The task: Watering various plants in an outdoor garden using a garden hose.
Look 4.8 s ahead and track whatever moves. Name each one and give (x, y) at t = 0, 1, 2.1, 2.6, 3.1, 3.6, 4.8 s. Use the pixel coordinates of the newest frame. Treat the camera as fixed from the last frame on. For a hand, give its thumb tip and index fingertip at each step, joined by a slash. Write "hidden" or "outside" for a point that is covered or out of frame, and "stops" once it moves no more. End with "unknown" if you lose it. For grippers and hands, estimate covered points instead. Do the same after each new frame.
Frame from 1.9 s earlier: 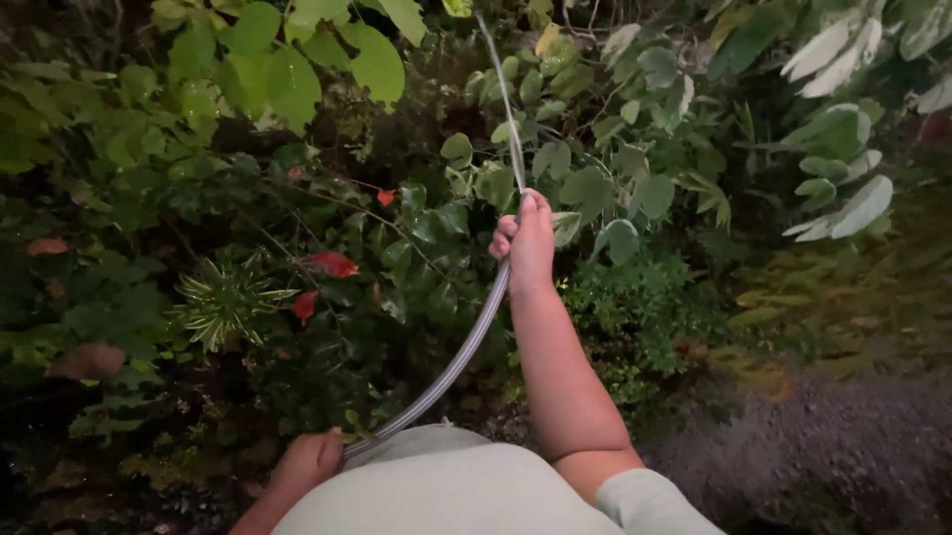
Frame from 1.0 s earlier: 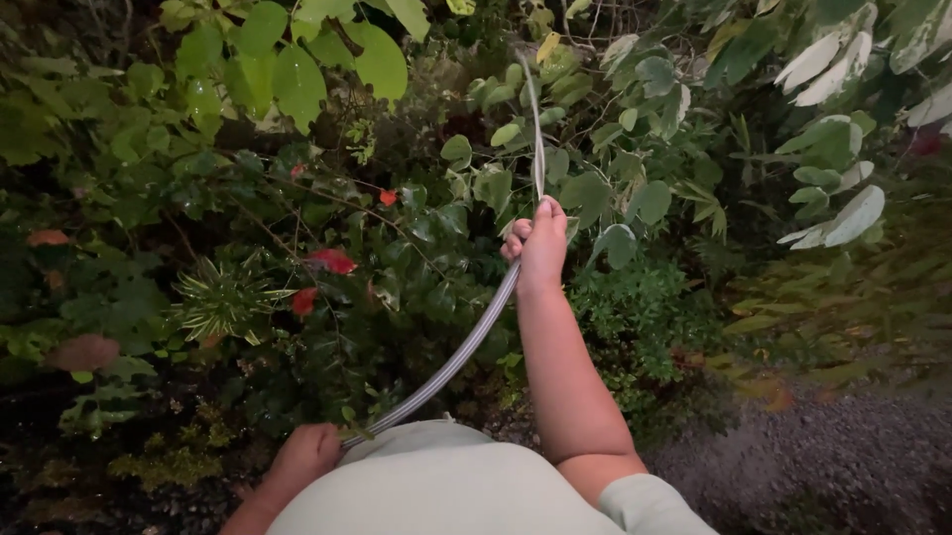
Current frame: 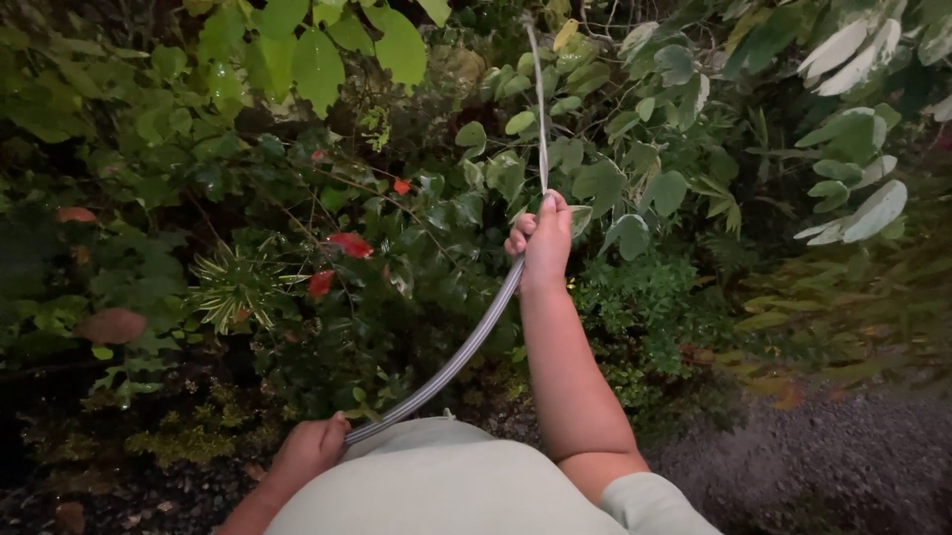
gray garden hose: (454, 366) (447, 371) (488, 391) (499, 387) (487, 381) (488, 388) (472, 376)
left hand: (346, 412)/(330, 450) (361, 406)/(351, 449) (399, 427)/(391, 462) (396, 421)/(382, 455) (385, 421)/(375, 458) (388, 427)/(376, 464) (368, 417)/(367, 455)
right hand: (552, 199)/(544, 197) (535, 178)/(532, 171) (575, 207)/(569, 209) (578, 207)/(569, 205) (569, 205)/(560, 195) (556, 201)/(550, 199) (586, 206)/(577, 201)

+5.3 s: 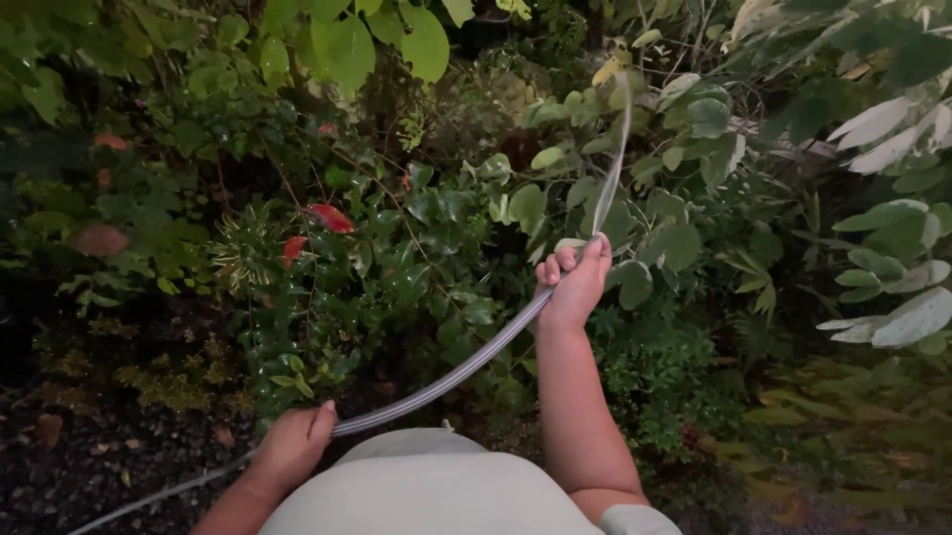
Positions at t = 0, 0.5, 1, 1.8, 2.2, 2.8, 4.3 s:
gray garden hose: (440, 386) (439, 387) (442, 403) (461, 421) (460, 424) (461, 420) (373, 413)
left hand: (333, 404)/(323, 443) (336, 404)/(322, 444) (346, 409)/(322, 446) (362, 417)/(335, 454) (365, 420)/(338, 457) (367, 413)/(340, 454) (284, 443)/(264, 463)
right hand: (598, 244)/(591, 237) (591, 247)/(584, 240) (588, 284)/(589, 276) (600, 311)/(610, 308) (593, 307)/(603, 306) (586, 309)/(597, 305) (502, 241)/(497, 247)

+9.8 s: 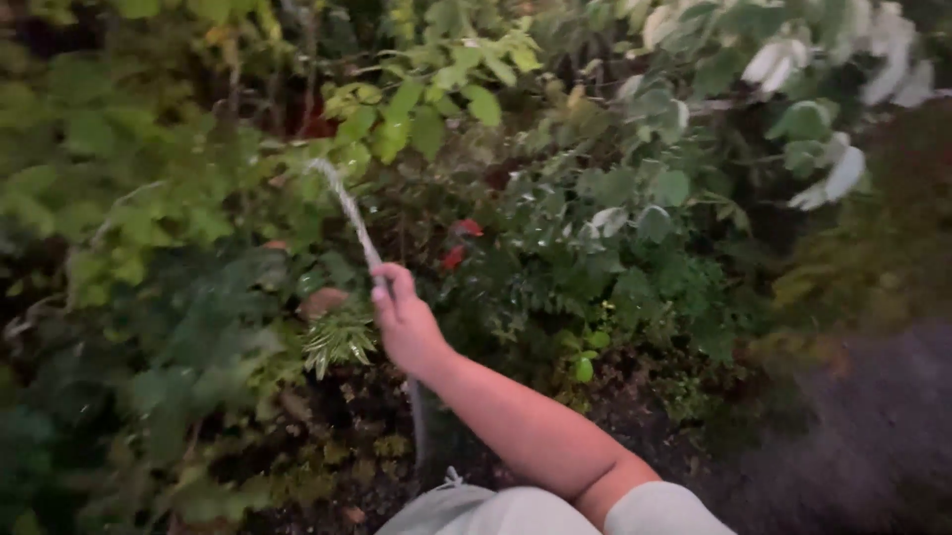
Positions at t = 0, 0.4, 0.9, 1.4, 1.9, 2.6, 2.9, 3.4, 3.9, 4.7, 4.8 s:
gray garden hose: (416, 416) (421, 429) (459, 470) outside outside outside outside outside outside outside outside
right hand: (379, 293)/(374, 276) (370, 304)/(361, 293) (411, 345)/(400, 335) (487, 455)/(489, 437) (513, 503)/(504, 472) (493, 485)/(477, 467) (475, 485)/(459, 473) (439, 525)/(423, 511) outside/(402, 530) (447, 495)/(426, 476) (462, 486)/(446, 466)

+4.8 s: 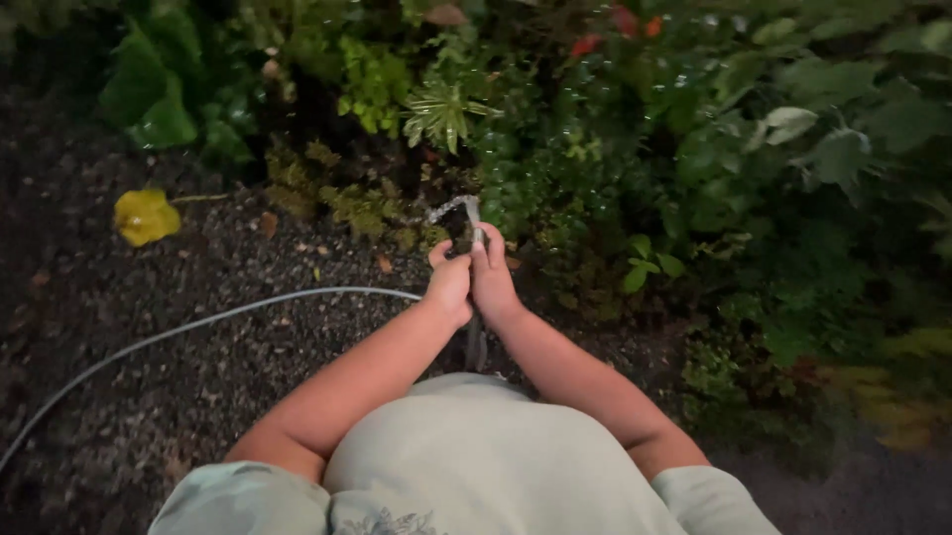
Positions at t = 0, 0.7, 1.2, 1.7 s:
gray garden hose: (474, 342) (564, 387) (537, 409) (549, 434)
left hand: (466, 255)/(450, 245) (503, 391)/(513, 368) (439, 360)/(445, 355) (502, 361)/(470, 367)
right hand: (476, 247)/(473, 225) (741, 393)/(732, 391) (705, 408)/(702, 405) (706, 453)/(699, 461)

